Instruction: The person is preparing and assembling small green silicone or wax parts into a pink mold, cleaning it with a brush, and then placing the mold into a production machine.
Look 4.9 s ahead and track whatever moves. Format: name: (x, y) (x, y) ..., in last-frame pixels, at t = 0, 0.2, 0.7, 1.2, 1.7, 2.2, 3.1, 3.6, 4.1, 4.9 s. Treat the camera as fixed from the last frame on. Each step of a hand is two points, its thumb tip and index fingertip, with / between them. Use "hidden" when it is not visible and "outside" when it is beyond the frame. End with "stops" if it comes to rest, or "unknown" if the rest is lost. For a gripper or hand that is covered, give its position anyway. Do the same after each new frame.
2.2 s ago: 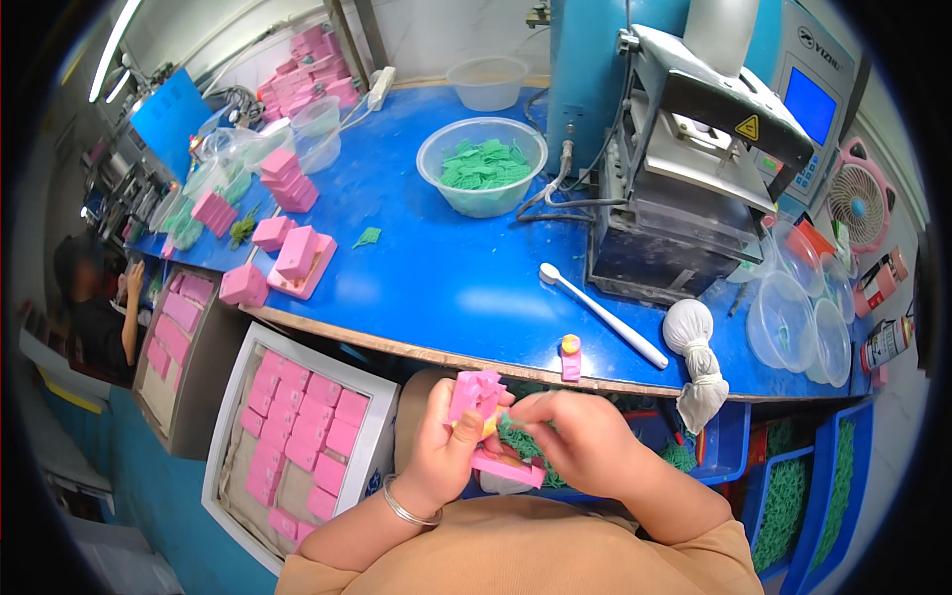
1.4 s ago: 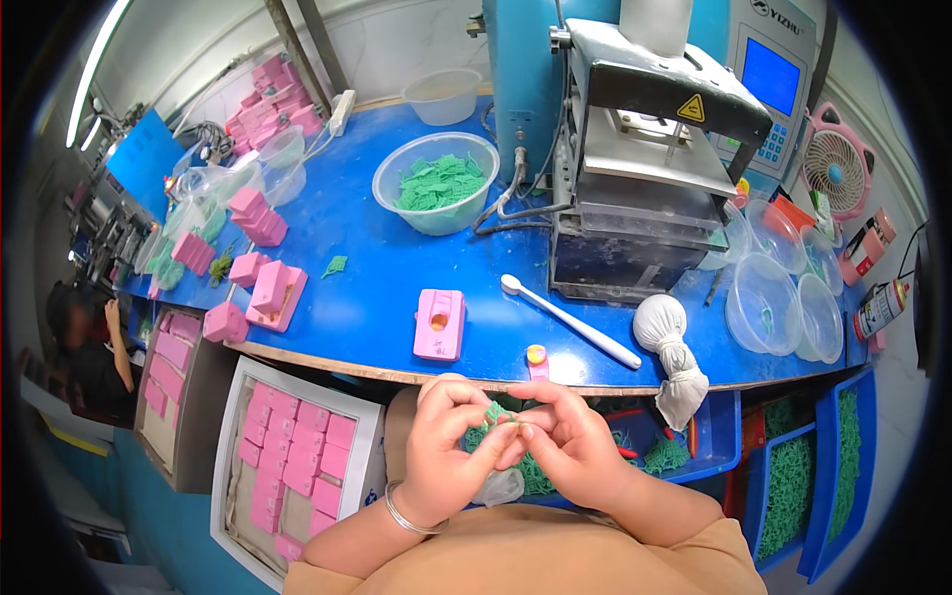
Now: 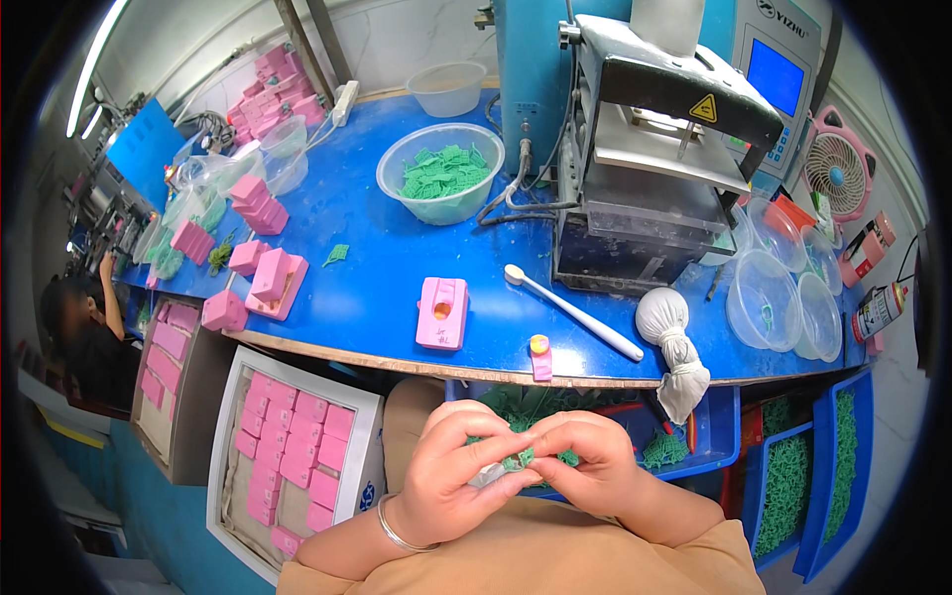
pink silicone mold: (442, 312) (442, 312) (442, 312) (442, 312) (474, 345) (512, 418) (488, 455) (499, 454) (509, 435) (518, 449)
small pink and yellow mold insert: (540, 356) (540, 356) (540, 356) (540, 356) (540, 356) (540, 356) (540, 356) (540, 356) (581, 397) hidden
green wax ring: (521, 458) (525, 454) (526, 455) (615, 385) hidden hidden hidden hidden hidden hidden
white cloth powder pouch: (672, 347) (672, 347) (672, 347) (672, 347) (672, 347) (672, 347) (572, 424) (664, 316) (673, 333) (673, 333)
left hand: (527, 473)/(528, 438) (521, 469)/(515, 445) (522, 466)/(510, 449) (490, 419)/(473, 383) (473, 367)/(453, 328) (503, 408)/(511, 390) (479, 396)/(534, 415) (515, 465)/(518, 433) (496, 439)/(503, 399) (515, 455)/(521, 419)
right hand: (528, 464)/(535, 455) (534, 459)/(534, 455) (530, 461)/(529, 453) (624, 396)/(628, 395) (695, 381)/(720, 357) (535, 479)/(544, 453) (567, 465)/(569, 444) (640, 372)/(642, 334) (577, 422)/(579, 400) (524, 465)/(533, 428)

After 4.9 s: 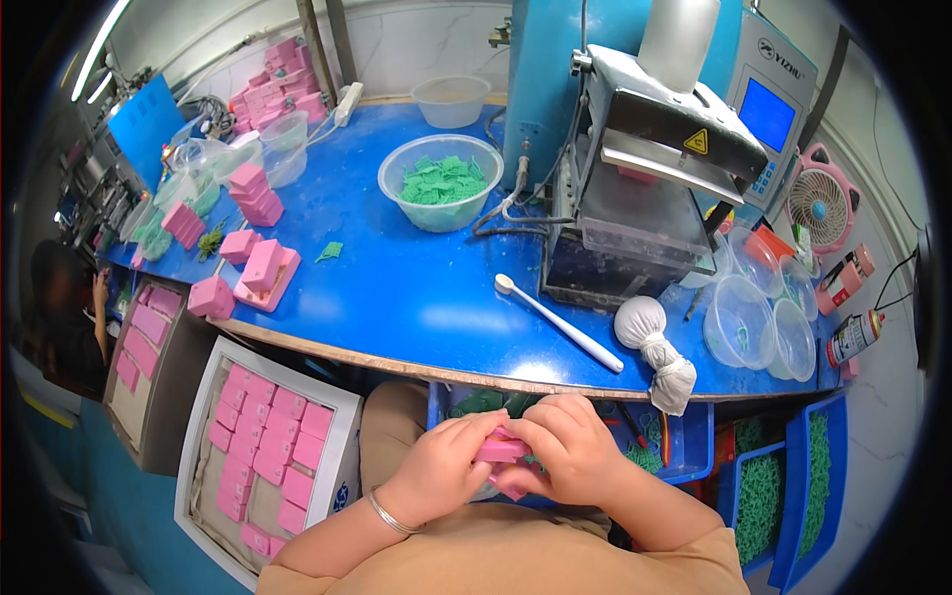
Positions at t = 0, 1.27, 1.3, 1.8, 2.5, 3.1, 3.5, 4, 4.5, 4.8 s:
pink silicone mold: (503, 451) (499, 445) (500, 446) (482, 465) (482, 431) (506, 451) (509, 431) (486, 379) (435, 353) (405, 346)
pink silicone mold: (637, 174) (637, 174) (637, 174) (637, 174) (637, 174) (637, 174) (637, 174) (637, 174) (637, 174) (631, 346)
clear plastic plate: (644, 220) (644, 220) (644, 220) (644, 220) (644, 220) (644, 220) (644, 220) (644, 220) (639, 255) (600, 395)
left hand: (497, 459)/(505, 423) (486, 437)/(479, 418) (487, 438)/(478, 419) (473, 427)/(481, 421) (455, 420)/(477, 391) (491, 478)/(503, 424) (499, 453)/(499, 404) (495, 408)/(484, 354) (434, 393)/(438, 319) (447, 401)/(397, 296)
right hand: (507, 467)/(518, 431) (492, 446)/(495, 409) (492, 446)/(492, 412) (474, 486)/(490, 464) (495, 449)/(503, 418) (513, 467)/(514, 426) (516, 447)/(535, 422) (550, 420)/(578, 358) (663, 281)/(621, 283) (641, 446)/(594, 407)

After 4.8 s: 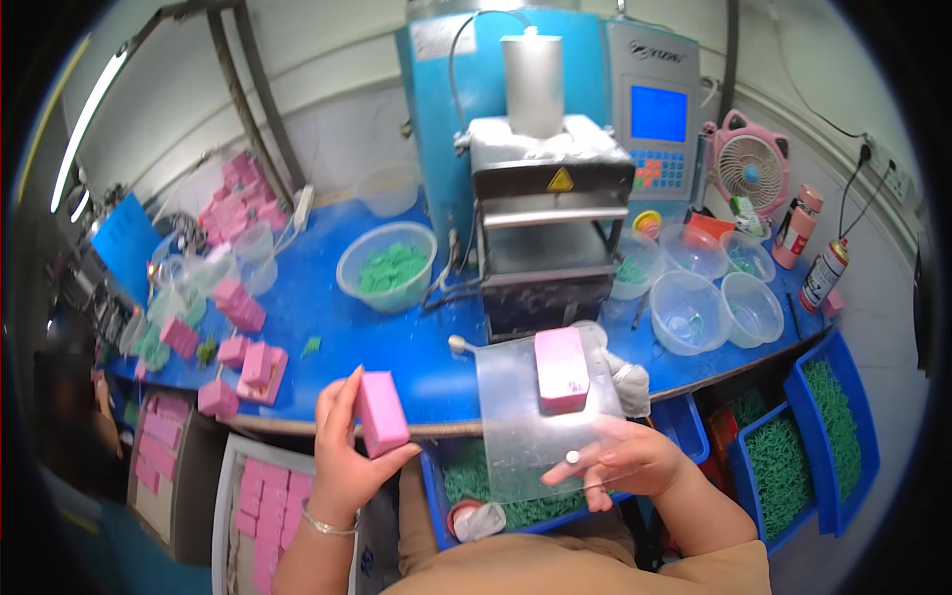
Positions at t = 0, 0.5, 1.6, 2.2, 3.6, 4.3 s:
pink silicone mold: (381, 412) hidden (571, 282) (545, 208) hidden hidden
pink silicone mold: (561, 369) (420, 381) (418, 380) (414, 387) hidden hidden
pink silicone mold: hidden hidden hidden hidden outside (381, 558)
clear plastic plate: (547, 416) (478, 473) (575, 358) (538, 264) stops
left hand: (423, 450)/(364, 373) (452, 416)/(410, 363) (440, 390)/(404, 353) (434, 402)/(400, 361) outside (399, 567)/(367, 546)
right hand: (601, 451)/(554, 429) (530, 502)/(488, 479) (655, 397)/(592, 363) (633, 264)/(606, 276) (613, 289)/(600, 301) (464, 572)/(451, 560)

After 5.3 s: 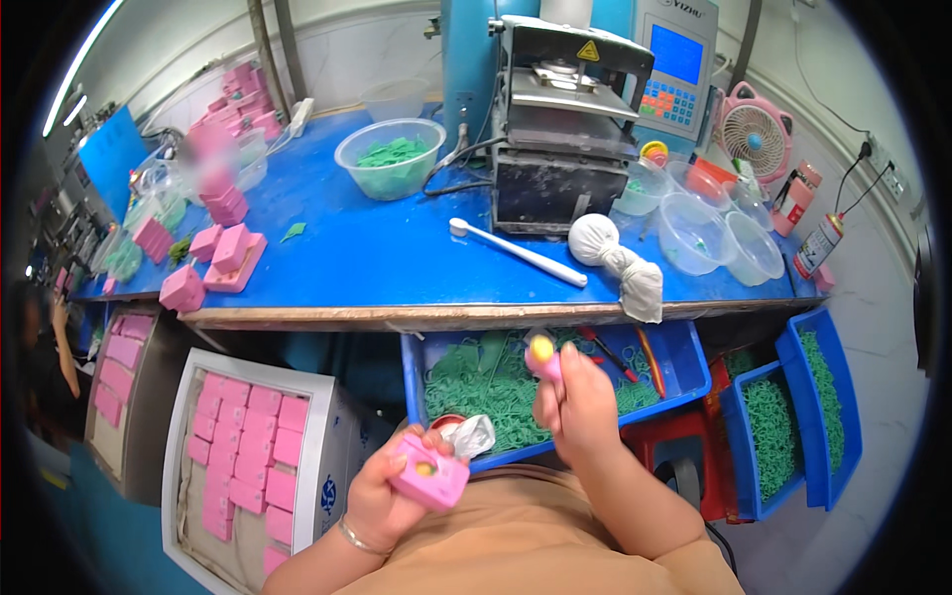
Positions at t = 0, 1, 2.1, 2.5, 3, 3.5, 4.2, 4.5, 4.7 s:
pink silicone mold: (428, 473) (485, 508) (433, 460) (426, 467) (447, 439) (452, 453) (444, 441) (417, 281) (455, 263)
small pink and yellow mold insert: (544, 358) (545, 288) stops
green wax ring: hidden hidden (440, 463) (424, 460) hidden hidden (472, 438) (539, 359) (539, 363)
left hand: (400, 462)/(429, 442) (489, 526)/(508, 486) (388, 409)/(441, 421) (375, 410)/(449, 437) (486, 468)/(463, 426) (443, 429)/(464, 420) (441, 429)/(452, 413) (438, 304)/(410, 274) (457, 310)/(434, 254)
right hand: (567, 345)/(541, 375) (497, 501)/(491, 475) (457, 471)/(454, 452) (459, 443)/(456, 444) (458, 458)/(462, 452) (462, 463)/(458, 452) (488, 445)/(485, 433) (558, 373)/(542, 372) (561, 382)/(549, 367)

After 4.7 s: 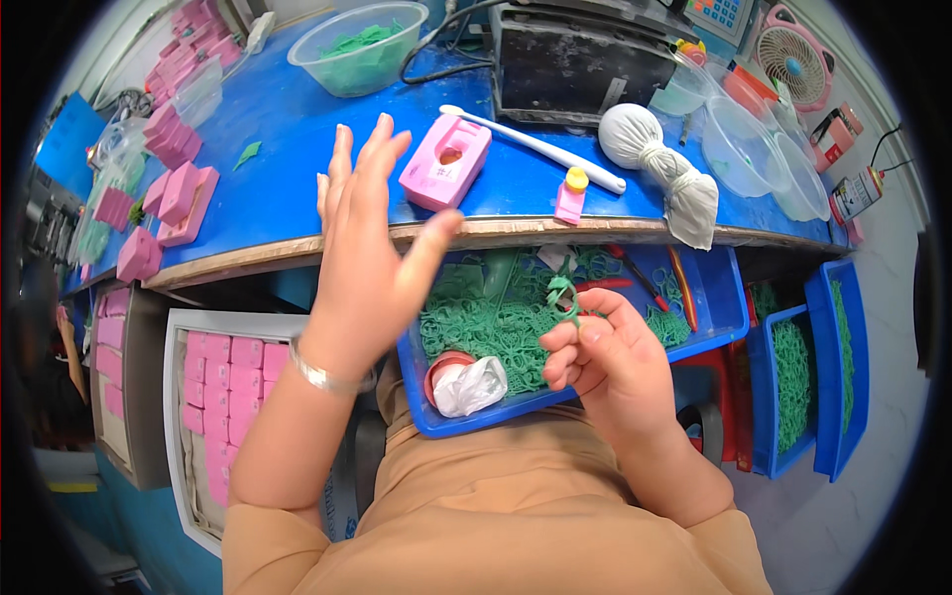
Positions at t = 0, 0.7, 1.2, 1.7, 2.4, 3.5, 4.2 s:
green wax ring: (562, 296) (536, 427) (483, 392) (508, 402) (510, 417) (519, 415) (537, 384)
left hand: (448, 227)/(409, 153) (506, 429)/(526, 405) (495, 413)/(498, 397) (506, 431)/(492, 397) (503, 437)/(501, 405) (504, 433)/(501, 414) (483, 416)/(468, 385)
right hand: (592, 323)/(576, 300) (536, 394)/(525, 361) (551, 334)/(542, 329) (519, 418)/(520, 403) (519, 424)/(524, 405) (516, 418)/(519, 402) (553, 379)/(553, 381)

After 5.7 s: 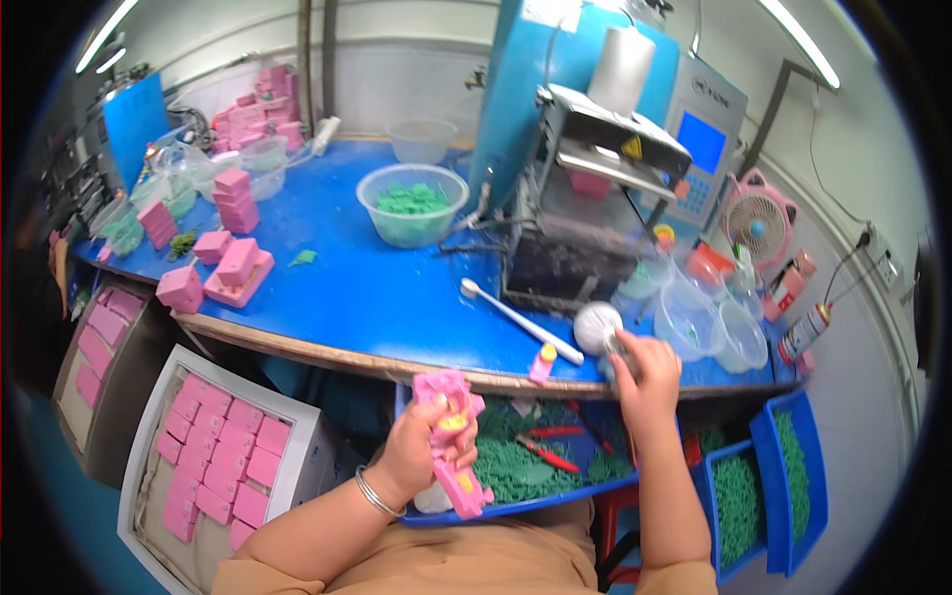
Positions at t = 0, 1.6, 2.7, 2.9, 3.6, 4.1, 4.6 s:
pink silicone mold: (452, 439) (389, 468) (395, 479) (392, 477) (385, 475) (389, 472) (381, 466)
white toothbrush: (522, 321) (522, 321) (501, 337) (503, 338) (454, 463) (461, 482) (509, 487)
left hand: (433, 392)/(465, 416) (379, 429)/(399, 451) (384, 442)/(408, 458) (380, 440)/(402, 457) (371, 432)/(398, 456) (373, 434)/(402, 447) (363, 429)/(391, 442)
right hand: (614, 363)/(621, 335) (583, 378)/(581, 348) (525, 374)/(516, 336) (520, 374)/(517, 340) (517, 491)/(486, 463) (528, 511)/(498, 485) (553, 493)/(541, 478)

